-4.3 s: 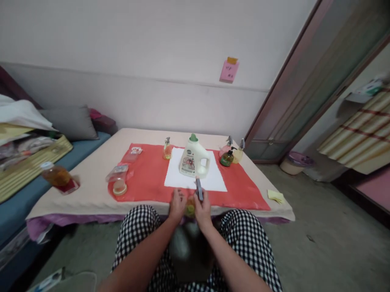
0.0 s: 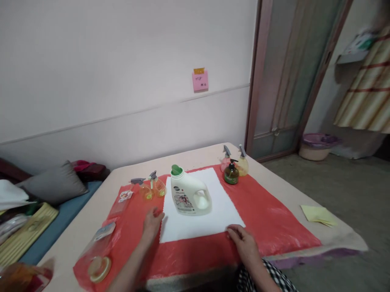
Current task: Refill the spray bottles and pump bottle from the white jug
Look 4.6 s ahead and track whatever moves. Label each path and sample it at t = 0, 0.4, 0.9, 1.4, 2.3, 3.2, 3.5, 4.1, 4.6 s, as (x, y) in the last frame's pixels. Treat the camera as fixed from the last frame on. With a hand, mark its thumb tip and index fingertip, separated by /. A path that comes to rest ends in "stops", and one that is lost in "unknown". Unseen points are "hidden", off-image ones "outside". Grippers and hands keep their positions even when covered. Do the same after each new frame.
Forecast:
green pump bottle: (231, 174) (231, 174) (229, 176) (212, 229) (200, 246) (198, 237) (204, 251) (190, 237) (179, 226)
black pump head with tube: (233, 163) (233, 163) (233, 163) (223, 205) (206, 216) (213, 212) (206, 215) (202, 208) (225, 190)
left hand: (163, 209)/(158, 208) (185, 220)/(182, 217) (199, 218)/(198, 216) (202, 234)/(201, 215) (181, 229)/(208, 244) (166, 253)/(182, 216) (179, 232)/(206, 239) (171, 264)/(174, 215) (156, 224)/(178, 224)
right hand: (228, 227)/(226, 229) (232, 216)/(232, 219) (226, 163)/(230, 162) (211, 211)/(210, 204) (194, 224)/(195, 216) (196, 217)/(199, 209) (195, 225)/(193, 215) (187, 217)/(187, 208) (227, 175)/(224, 183)

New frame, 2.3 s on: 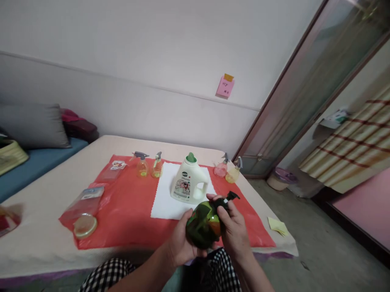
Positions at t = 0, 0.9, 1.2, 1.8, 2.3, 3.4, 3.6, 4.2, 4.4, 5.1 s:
green pump bottle: (203, 225) (207, 216) (209, 228) (202, 212) (189, 203) (214, 174) (213, 167) (209, 158) (209, 158) (205, 151)
black pump head with tube: (225, 201) (235, 199) (233, 199) (231, 193) (232, 187) (208, 197) stops
left hand: (194, 208)/(215, 224) (194, 220)/(198, 197) (193, 209)/(215, 220) (200, 229)/(193, 194) (175, 197)/(193, 202) (197, 210)/(196, 205) (201, 213)/(199, 209) (204, 222)/(201, 214) (206, 224)/(202, 215) (203, 226)/(202, 216)
right hand: (218, 205)/(214, 199) (225, 199)/(222, 194) (230, 204)/(222, 196) (223, 196)/(218, 190) (242, 175)/(234, 181) (215, 186)/(218, 168) (217, 174)/(219, 161) (215, 165)/(216, 151) (214, 164)/(214, 148) (207, 150)/(209, 138)

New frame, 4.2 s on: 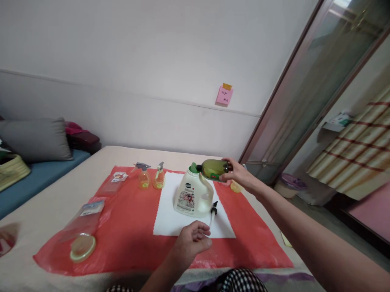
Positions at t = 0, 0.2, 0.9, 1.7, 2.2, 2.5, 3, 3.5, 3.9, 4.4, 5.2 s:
green pump bottle: (214, 169) (213, 168) (209, 160) (202, 157) (202, 158) (207, 161) (205, 217) (199, 217) (202, 221) (210, 235) hidden
black pump head with tube: (214, 209) (214, 209) (214, 209) (214, 209) (214, 209) (214, 209) (214, 209) (216, 207) (234, 198) (259, 194) (227, 215)
left hand: (213, 241)/(209, 232) (214, 244)/(210, 233) (211, 247)/(210, 234) (207, 247)/(207, 234) (208, 247)/(207, 234) (208, 248)/(209, 235) (209, 232)/(201, 210) (207, 228)/(194, 208) (211, 235)/(198, 212) (211, 257)/(203, 220) unknown
right hand: (220, 176)/(220, 160) (220, 175)/(219, 158) (211, 160)/(212, 147) (201, 156)/(201, 144) (201, 156)/(201, 144) (209, 159)/(213, 145) (215, 229)/(213, 212) (216, 206)/(219, 206) (229, 196)/(229, 198) (252, 198)/(255, 194) (220, 218)/(220, 212)

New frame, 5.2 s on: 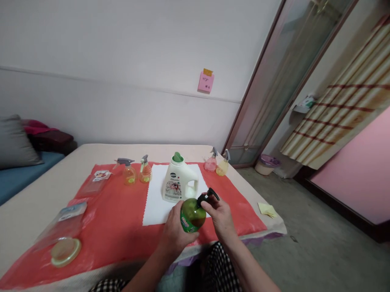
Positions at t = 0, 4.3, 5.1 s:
black pump head with tube: (207, 197) (122, 175) (122, 175)
ribbed pale yellow spray bottle: (222, 167) (209, 234) (173, 196)
gray spray head with pale trigger: (227, 154) (229, 180) (204, 185)
right hand: (200, 201)/(202, 196) (247, 200)/(224, 190) (207, 184)/(210, 181)

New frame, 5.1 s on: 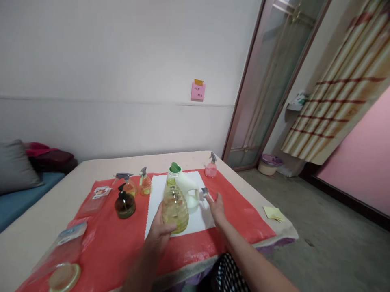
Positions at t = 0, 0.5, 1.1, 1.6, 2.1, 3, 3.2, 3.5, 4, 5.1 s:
ribbed pale yellow spray bottle: (175, 208) (195, 212) (197, 169) (191, 161) (186, 157) (199, 172) (192, 209) (182, 214) (181, 210) (196, 220)
gray spray head with pale trigger: (206, 193) (196, 193) (196, 193) (196, 193) (196, 193) (196, 193) (196, 193) (196, 193) (195, 195) (234, 166)
left hand: (175, 223)/(173, 198) (199, 231)/(183, 205) (194, 225)/(188, 220) (192, 225)/(187, 221) (188, 225)/(185, 220) (191, 224)/(187, 221) (194, 223)/(186, 207) (188, 215)/(175, 202) (185, 211)/(173, 201) (195, 234)/(188, 209)
right hand: (208, 193)/(211, 190) (208, 212)/(200, 203) (199, 168)/(204, 159) (191, 161)/(195, 146) (187, 160)/(187, 143) (200, 174)/(207, 166) (201, 212)/(202, 209) (201, 212)/(196, 215) (194, 187)/(197, 186) (228, 171)/(236, 171)

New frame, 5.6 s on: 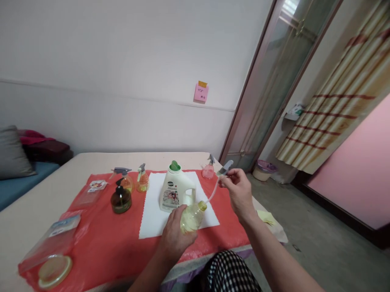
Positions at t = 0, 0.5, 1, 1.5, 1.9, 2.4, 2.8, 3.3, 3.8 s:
ribbed pale yellow spray bottle: (192, 217) (191, 218) (189, 218) (189, 218) (193, 214) (198, 220) (178, 203) (150, 203) (139, 200)
gray spray head with pale trigger: (225, 169) (207, 193) (207, 195) (211, 188) (218, 185) (224, 187) (203, 171) (158, 182) (138, 188)
left hand: (190, 231)/(186, 206) (190, 232)/(184, 205) (185, 226)/(183, 204) (185, 217)/(179, 200) (184, 214)/(186, 207) (189, 219)/(192, 210) (171, 215)/(172, 195) (156, 216)/(152, 188) (145, 202)/(137, 194)
right hand: (219, 176)/(227, 175) (203, 203)/(209, 198) (198, 203)/(200, 196) (201, 195)/(206, 194) (208, 194)/(208, 188) (218, 190)/(216, 189) (197, 180)/(195, 174) (147, 201)/(152, 185) (196, 194)/(196, 190)

